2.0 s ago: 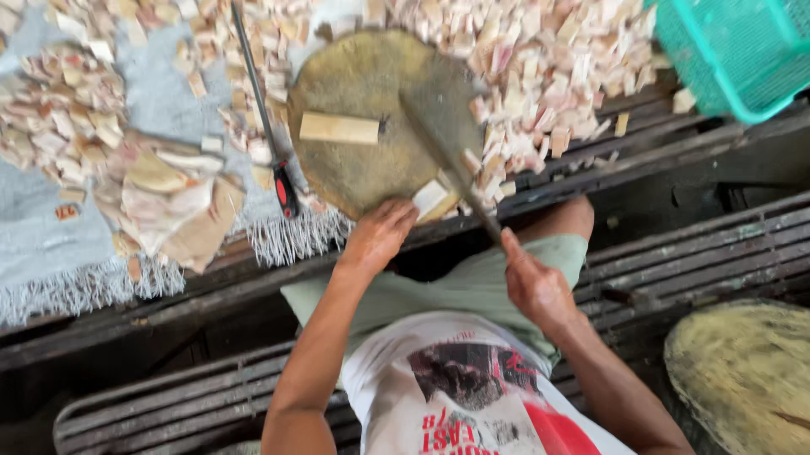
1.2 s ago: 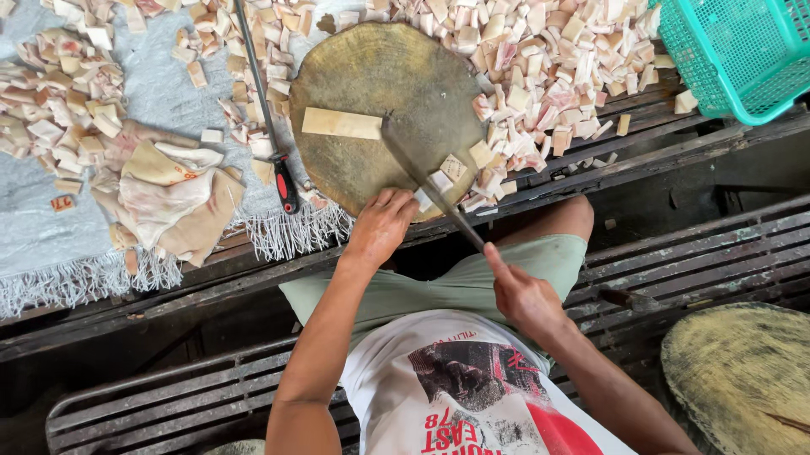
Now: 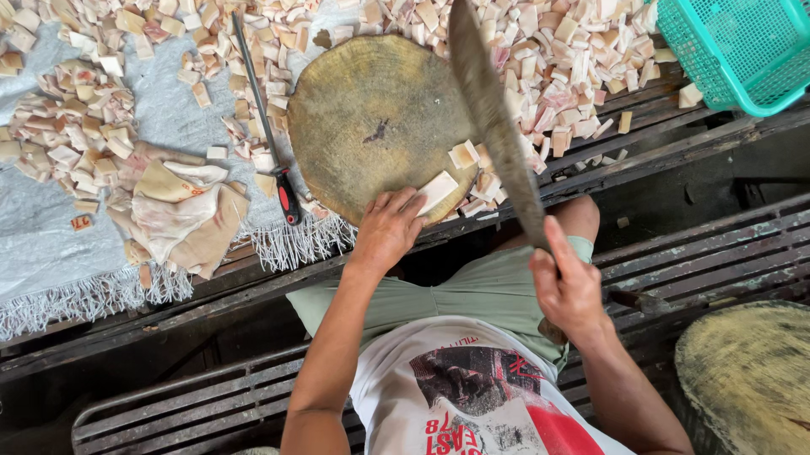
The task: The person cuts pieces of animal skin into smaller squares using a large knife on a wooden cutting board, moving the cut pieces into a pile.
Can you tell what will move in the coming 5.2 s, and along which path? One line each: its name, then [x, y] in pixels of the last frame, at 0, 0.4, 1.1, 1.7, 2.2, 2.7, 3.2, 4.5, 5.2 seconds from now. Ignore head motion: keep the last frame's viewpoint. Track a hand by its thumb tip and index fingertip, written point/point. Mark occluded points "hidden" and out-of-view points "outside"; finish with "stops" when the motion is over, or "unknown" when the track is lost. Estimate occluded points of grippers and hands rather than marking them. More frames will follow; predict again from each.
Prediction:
large machete knife: [509, 158] [456, 196] [502, 163] [457, 182] [432, 238] [447, 155] [214, 209] [538, 129] [561, 163]
long rectangular skin strip: [430, 195] [418, 211] [417, 207] [411, 211] [404, 215] hidden hidden hidden hidden
large sheet of animal skin: [171, 221] [171, 221] [171, 221] [171, 221] [171, 221] [171, 221] [178, 230] [396, 99] [481, 131]
left hand: [421, 222]/[420, 199] [397, 239]/[398, 221] [390, 231]/[402, 213] [389, 231]/[395, 221] [377, 227]/[376, 220] [368, 203]/[365, 186] [172, 250]/[121, 257] [338, 185]/[334, 167] [463, 129]/[449, 106]
right hand: [542, 256]/[552, 221] [508, 270]/[504, 235] [526, 268]/[534, 238] [500, 278]/[492, 251] [503, 296]/[494, 258] [478, 222]/[480, 185] [270, 238]/[250, 206] [550, 209]/[562, 161] [570, 210]/[580, 176]

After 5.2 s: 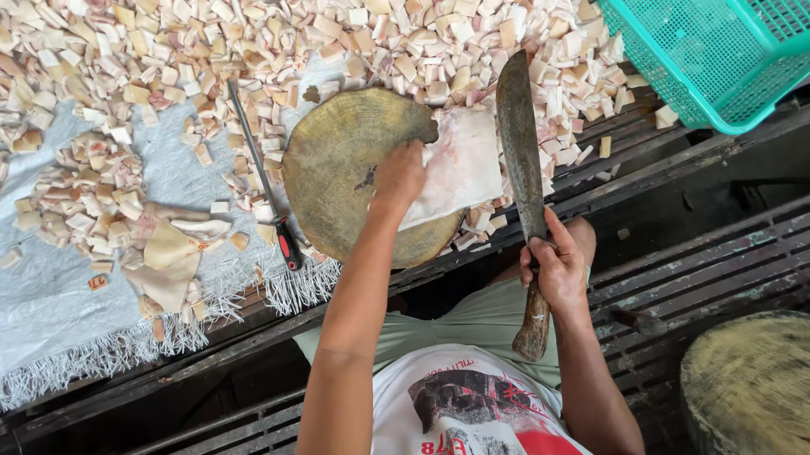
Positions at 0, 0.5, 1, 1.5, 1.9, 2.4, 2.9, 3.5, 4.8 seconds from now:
large machete knife: [526, 196] [543, 190] [527, 194] [478, 201] [502, 185] [444, 183] [418, 229] [411, 237] [474, 180]
large sheet of animal skin: [456, 164] [436, 139] [397, 173] [407, 164] [443, 146] [387, 175] [390, 181] [382, 183] [379, 183]
left hand: [433, 165]/[420, 145] [423, 94]/[422, 86] [389, 201]/[386, 194] [383, 166]/[356, 157] [448, 115]/[436, 89] [342, 171]/[325, 160] [392, 246]/[388, 229] [380, 244]/[376, 236] [374, 246]/[368, 240]
right hand: [537, 242]/[546, 207] [550, 235]/[561, 197] [540, 239]/[547, 200] [500, 249]/[500, 214] [518, 239]/[525, 199] [480, 244]/[474, 203] [481, 285]/[466, 255] [491, 286]/[474, 265] [501, 277]/[497, 255]

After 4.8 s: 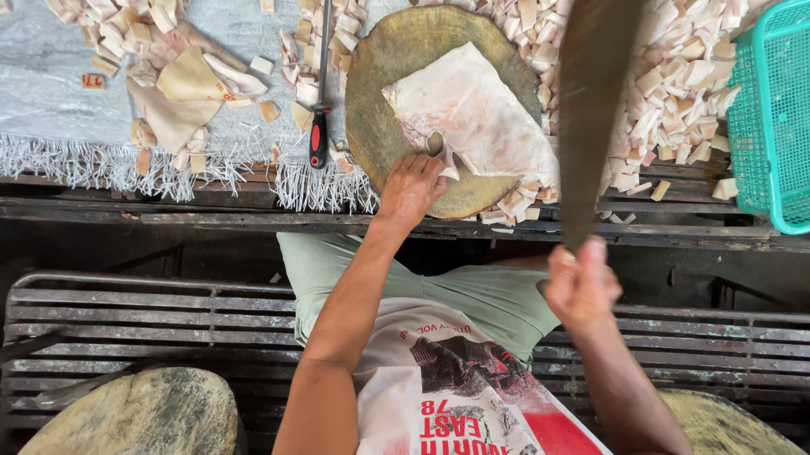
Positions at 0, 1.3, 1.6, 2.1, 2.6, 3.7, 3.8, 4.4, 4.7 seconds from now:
large machete knife: [585, 152] [617, 103] [485, 171] [464, 156] [558, 117] [440, 174] [440, 171] [443, 169] [436, 150]
large sheet of animal skin: [471, 116] [474, 113] [492, 118] [484, 134] [470, 132] [490, 128] [490, 129] [508, 128] [508, 128]
ragged skin offcut: hidden hidden hidden hidden hidden hidden hidden [424, 171] [439, 180]
left hand: [439, 176]/[437, 167] [409, 115]/[370, 82] [423, 104]/[400, 82] [404, 151]/[389, 142] [400, 152]/[380, 142] [403, 160]/[387, 141] [402, 160]/[385, 140] [414, 151]/[389, 122] [437, 185]/[432, 173]
right hand: [558, 255]/[571, 232] [550, 217]/[574, 192] [528, 253]/[525, 222] [506, 240]/[505, 205] [529, 233]/[548, 207] [481, 251]/[479, 213] [483, 251]/[482, 211] [488, 254]/[485, 214] [473, 233]/[475, 191]

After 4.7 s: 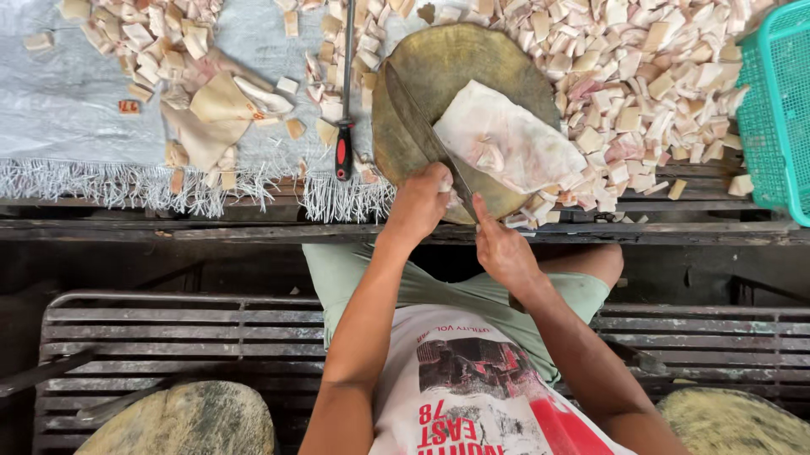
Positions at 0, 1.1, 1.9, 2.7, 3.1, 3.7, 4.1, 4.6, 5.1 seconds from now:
large machete knife: [443, 158] [492, 198] [527, 192] [480, 197] [532, 171] [462, 192] [506, 177] [581, 184] [515, 214]
left hand: [445, 191]/[440, 180] [433, 194]/[429, 180] [449, 189]/[447, 177] [432, 213]/[432, 199] [437, 212]/[435, 200] [441, 208]/[436, 195] [446, 210]/[436, 197] [471, 155]/[491, 129] [450, 122]/[451, 111]
right hand: [482, 237]/[483, 195] [538, 276]/[538, 241] [555, 276]/[560, 238] [522, 279]/[526, 240] [535, 274]/[550, 242] [508, 279]/[506, 240] [521, 277]/[532, 245] [575, 261]/[598, 224] [544, 290]/[555, 254]

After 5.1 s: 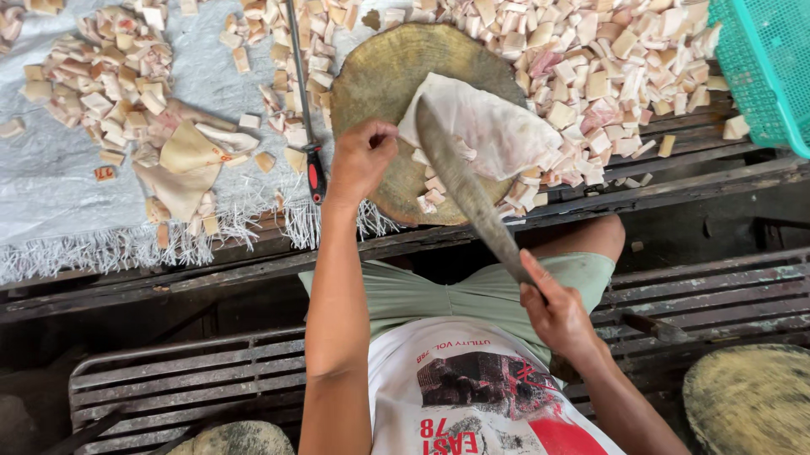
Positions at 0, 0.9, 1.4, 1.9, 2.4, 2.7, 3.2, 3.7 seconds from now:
large machete knife: [483, 217] [458, 238] [458, 186] [441, 208] [433, 217] [539, 187] [531, 199] [462, 192]
small skin scrap: hidden [353, 135] [409, 185] [404, 197] [405, 199] [417, 201] [438, 204] [438, 204]
thin skin sliver: [428, 166] [428, 166] [428, 166] [428, 166] [428, 166] [428, 166] [440, 157] [385, 200]
left hand: [395, 141]/[395, 129] [355, 144]/[355, 147] [397, 192]/[389, 191] [387, 198]/[386, 197] [394, 196]/[391, 194] [443, 181]/[446, 167] [423, 166]/[418, 160] [375, 219]/[371, 207]
right hand: [527, 290]/[531, 251] [514, 304]/[505, 266] [502, 263]/[501, 225] [498, 281]/[488, 244] [497, 284]/[485, 250] [547, 266]/[562, 227] [543, 264]/[556, 224] [510, 279]/[512, 239]

